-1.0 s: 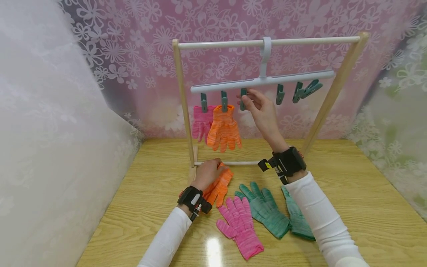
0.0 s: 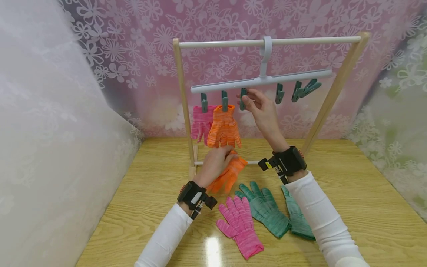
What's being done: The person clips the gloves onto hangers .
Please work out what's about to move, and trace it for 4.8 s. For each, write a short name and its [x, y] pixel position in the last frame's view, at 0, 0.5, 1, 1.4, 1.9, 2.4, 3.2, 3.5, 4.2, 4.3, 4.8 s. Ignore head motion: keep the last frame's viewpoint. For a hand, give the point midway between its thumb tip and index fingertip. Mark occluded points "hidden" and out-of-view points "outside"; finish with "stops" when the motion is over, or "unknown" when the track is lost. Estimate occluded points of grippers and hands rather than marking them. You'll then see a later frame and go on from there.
orange knit glove: [230, 174] [238, 159] [243, 140] [242, 134] [244, 131] [243, 129] [244, 124] [245, 122] [253, 117] stops
left hand: [240, 156] [242, 143] [243, 122] [241, 115] [240, 111] [240, 107] [240, 105] [239, 107] [230, 119] [231, 120] [248, 114]
right hand: [246, 94] [247, 94] [243, 94] [244, 94] [244, 93] [244, 92] [245, 95] [249, 100] [251, 113] [250, 117] [251, 133]

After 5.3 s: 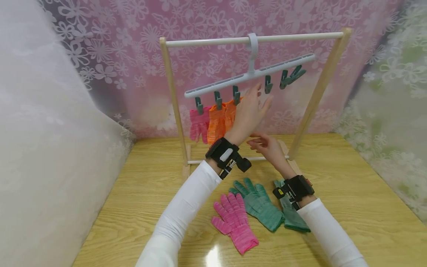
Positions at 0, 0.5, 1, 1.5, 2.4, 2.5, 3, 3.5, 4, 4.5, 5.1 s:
green knit glove: [292, 213] [292, 213] [292, 213] [295, 204] [296, 205] [296, 206] [295, 198] [296, 199] [290, 198] [287, 193] [285, 193]
left hand: [269, 91] [268, 78] [273, 77] [276, 83] [276, 87] stops
right hand: [253, 139] [272, 148] [283, 178] [289, 202] [292, 201] [294, 200] [307, 204] [299, 187] [281, 188] [283, 171] [280, 174]

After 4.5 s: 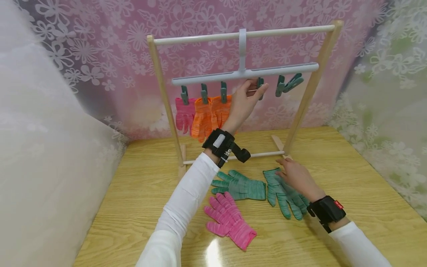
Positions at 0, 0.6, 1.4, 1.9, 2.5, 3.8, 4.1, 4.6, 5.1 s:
green knit glove: [283, 192] [281, 191] [274, 167] [268, 145] [261, 126] [256, 121] [259, 123] [244, 113] [244, 113]
left hand: [267, 85] [266, 83] [267, 83] [267, 83] [268, 83] [264, 87] [263, 87] [262, 89] [258, 87]
right hand: [278, 168] [276, 170] [277, 145] [274, 127] [269, 106] [266, 122] [267, 126] [264, 154] [252, 183]

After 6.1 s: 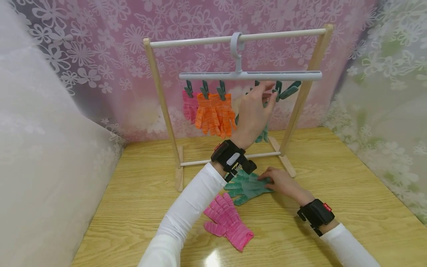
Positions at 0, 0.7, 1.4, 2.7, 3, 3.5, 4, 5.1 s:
green knit glove: [248, 187] [258, 196] [270, 199] [273, 188] [273, 176] [273, 141] [271, 130] [270, 126]
right hand: [264, 182] [271, 186] [280, 173] [276, 163] [274, 153] [279, 124] [278, 110] [283, 104]

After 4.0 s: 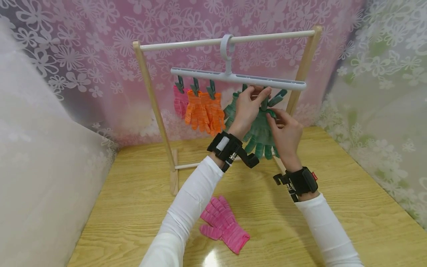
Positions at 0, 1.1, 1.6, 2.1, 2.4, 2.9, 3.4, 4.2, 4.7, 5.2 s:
left hand: [272, 90] [270, 91] [267, 92] [266, 99] [262, 103] [253, 102] [290, 95] [289, 102] stops
right hand: [271, 111] [275, 104] [276, 101] [280, 109] [274, 116] [266, 136] [264, 152] [233, 197] [225, 226] [232, 216]

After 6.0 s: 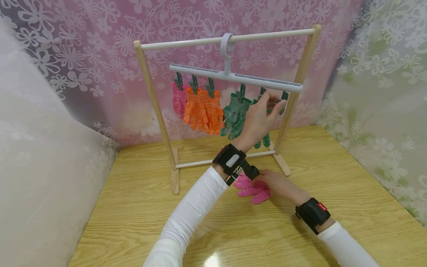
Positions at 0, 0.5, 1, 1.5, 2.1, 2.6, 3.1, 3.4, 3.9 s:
pink knit glove: [254, 188] [255, 185] [258, 194] [266, 198] [266, 196] [265, 183] [269, 171] [273, 163] [276, 147]
right hand: [261, 184] [271, 179] [265, 177] [261, 177] [263, 178] [262, 161] [270, 151] [276, 143] [284, 127]

